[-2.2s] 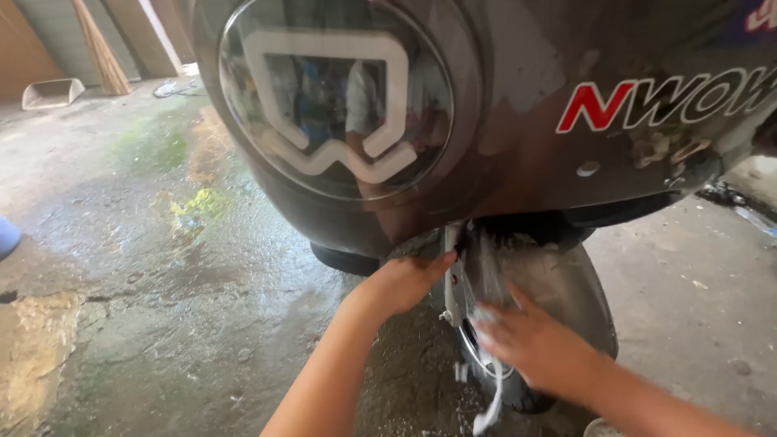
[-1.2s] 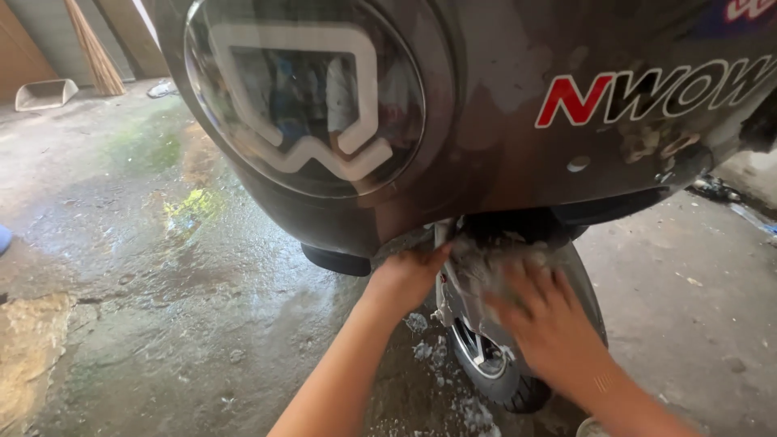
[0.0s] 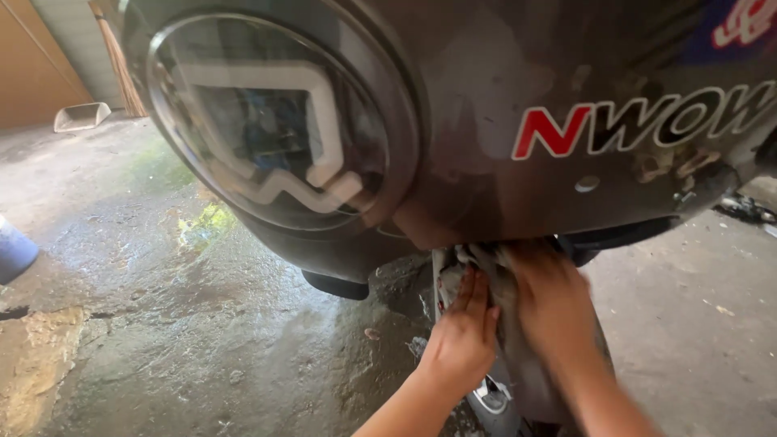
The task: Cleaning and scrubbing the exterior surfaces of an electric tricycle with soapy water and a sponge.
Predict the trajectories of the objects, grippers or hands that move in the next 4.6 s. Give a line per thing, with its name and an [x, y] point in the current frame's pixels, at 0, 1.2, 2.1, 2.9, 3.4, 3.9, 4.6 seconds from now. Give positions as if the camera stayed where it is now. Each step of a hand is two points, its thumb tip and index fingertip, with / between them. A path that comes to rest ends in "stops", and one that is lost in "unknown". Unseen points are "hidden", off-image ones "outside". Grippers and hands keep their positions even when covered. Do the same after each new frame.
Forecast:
green and yellow sponge: hidden [606, 352] [559, 391] [533, 230] [537, 240] [520, 272] [488, 333]
left hand: [494, 311]/[480, 277] [493, 293]/[508, 264] [478, 274]/[499, 250] [529, 304]/[505, 257] [519, 305]/[527, 268] [465, 291]/[476, 254] [440, 263]/[471, 258]
right hand: [520, 275]/[508, 251] [609, 348]/[606, 317] [515, 415]/[518, 376] [539, 238]/[536, 236] [545, 246]/[539, 237] [509, 259]/[502, 247] [486, 385]/[477, 359]

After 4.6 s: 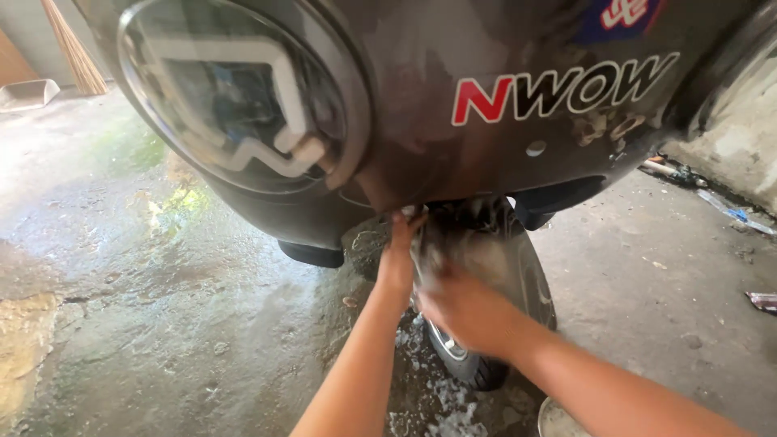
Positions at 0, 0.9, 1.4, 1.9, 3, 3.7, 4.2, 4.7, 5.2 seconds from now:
green and yellow sponge: [433, 277] [500, 238] [499, 252] [557, 372] [556, 414] [522, 364] [490, 363] [357, 364] [278, 384]
round metal bowl: [563, 422] [563, 422] [563, 422] [563, 422] [551, 415] [516, 368] [464, 383] [317, 399] [239, 416]
left hand: [396, 215]/[424, 216] [448, 239]/[453, 221] [461, 251]/[451, 215] [455, 245]/[444, 213] [455, 249]/[442, 212] [461, 268]/[461, 230] [428, 287]/[440, 248] [323, 320]/[317, 320] [150, 368]/[175, 390]
right hand: [429, 319]/[423, 299] [505, 236]/[505, 231] [504, 268]/[513, 245] [557, 383]/[571, 358] [572, 429]/[574, 416] [566, 366]/[555, 345] [527, 355]/[516, 335] [389, 351]/[383, 326] [310, 379]/[310, 352]

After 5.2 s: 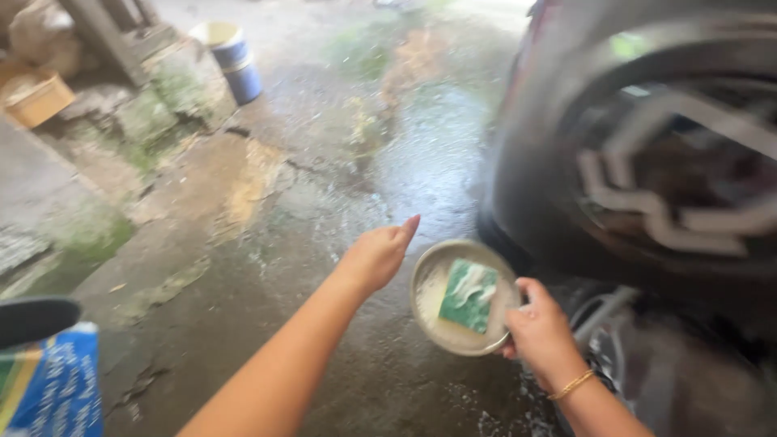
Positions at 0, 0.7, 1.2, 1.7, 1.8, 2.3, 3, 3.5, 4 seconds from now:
green and yellow sponge: [469, 295] [403, 289] [398, 219] [457, 222] [468, 241] [525, 323] [496, 366] [512, 319] [528, 329]
round metal bowl: [467, 297] [399, 291] [392, 216] [448, 212] [461, 232] [518, 313] [495, 352] [508, 312] [508, 312]
left hand: [414, 219]/[403, 246] [313, 350]/[301, 328] [330, 222]/[324, 199] [366, 188]/[373, 162] [373, 191]/[385, 164] [421, 211]/[446, 190] [498, 228]/[532, 230] [611, 132]/[633, 118] [658, 114]/[656, 117]
right hand: [502, 311]/[506, 289] [429, 312]/[437, 294] [414, 243]/[428, 231] [451, 241]/[473, 239] [464, 257]/[489, 257] [496, 345]/[517, 351] [482, 372]/[497, 389] [492, 300]/[526, 332] [507, 325]/[541, 332]

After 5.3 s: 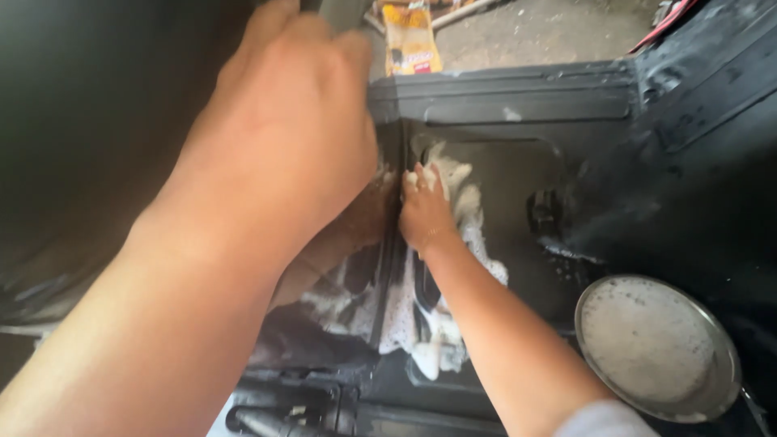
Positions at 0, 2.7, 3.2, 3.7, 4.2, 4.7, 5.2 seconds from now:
green and yellow sponge: [424, 182] [439, 387] [526, 423] [621, 435] outside outside [705, 285]
round metal bowl: [656, 348] [656, 348] [656, 348] [656, 348] [656, 348] [722, 286] [612, 257]
left hand: [335, 100]/[343, 79] [398, 96]/[382, 94] unknown
right hand: [410, 206]/[405, 175] [438, 422]/[423, 393] outside/[515, 414] outside/[601, 418] outside outside [705, 307]/[687, 277]

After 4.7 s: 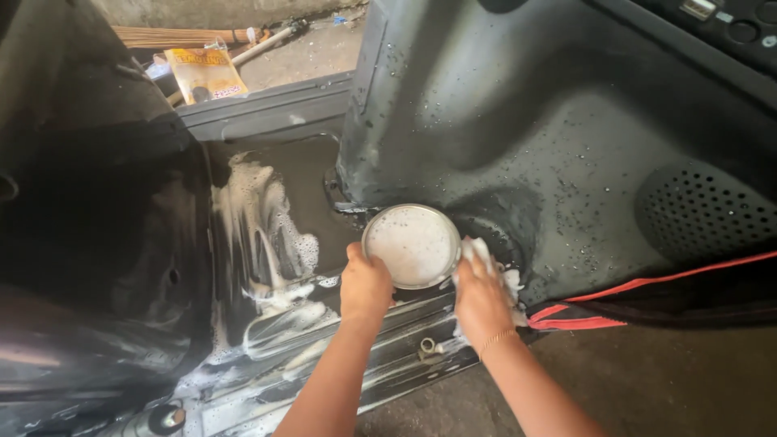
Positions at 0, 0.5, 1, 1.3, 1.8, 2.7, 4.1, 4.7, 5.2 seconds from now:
green and yellow sponge: [475, 259] [415, 247] [386, 244] [291, 279] [308, 275] [466, 240] [516, 224] [436, 187] [423, 203]
round metal bowl: [412, 245] [343, 248] [261, 237] [254, 227] stops
left hand: [371, 254]/[366, 250] [304, 270]/[301, 263] [234, 266]/[236, 264] [235, 287]/[223, 279] [255, 292]/[241, 268] [266, 291]/[234, 267] [279, 280]/[232, 258] stops
right hand: [464, 278]/[460, 258] [420, 263]/[405, 244] [380, 264]/[364, 243] [292, 284]/[286, 276] [316, 296]/[305, 266] [458, 253]/[452, 238] [506, 270]/[509, 256] [455, 223]/[434, 204] [426, 234]/[417, 204]

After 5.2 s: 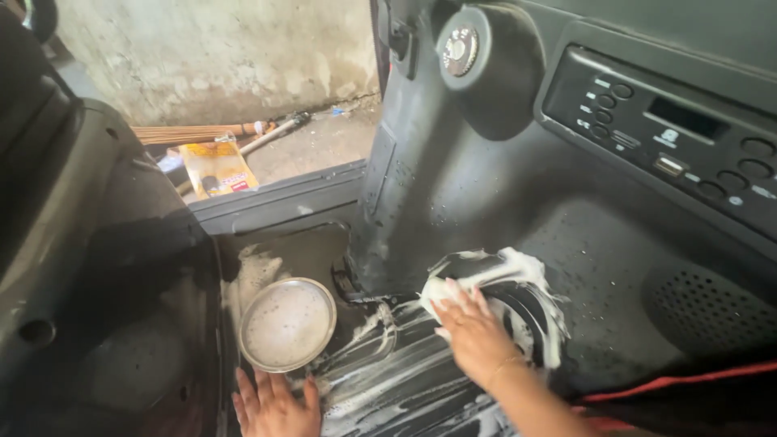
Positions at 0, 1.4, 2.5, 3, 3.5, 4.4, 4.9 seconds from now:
green and yellow sponge: [446, 297] [353, 259] [362, 184] [399, 200] [375, 222] [345, 240] [379, 242]
left hand: [310, 381]/[266, 358] [357, 234]/[361, 226] [356, 196]/[359, 186] [418, 212]/[367, 203] [393, 226]/[351, 237] [338, 236]/[352, 246] [402, 237]/[356, 224]
right hand: [451, 329]/[440, 299] [459, 358]/[442, 334] [453, 359]/[429, 328] [442, 362]/[433, 345] [438, 361]/[426, 336] [449, 369]/[426, 331] unknown

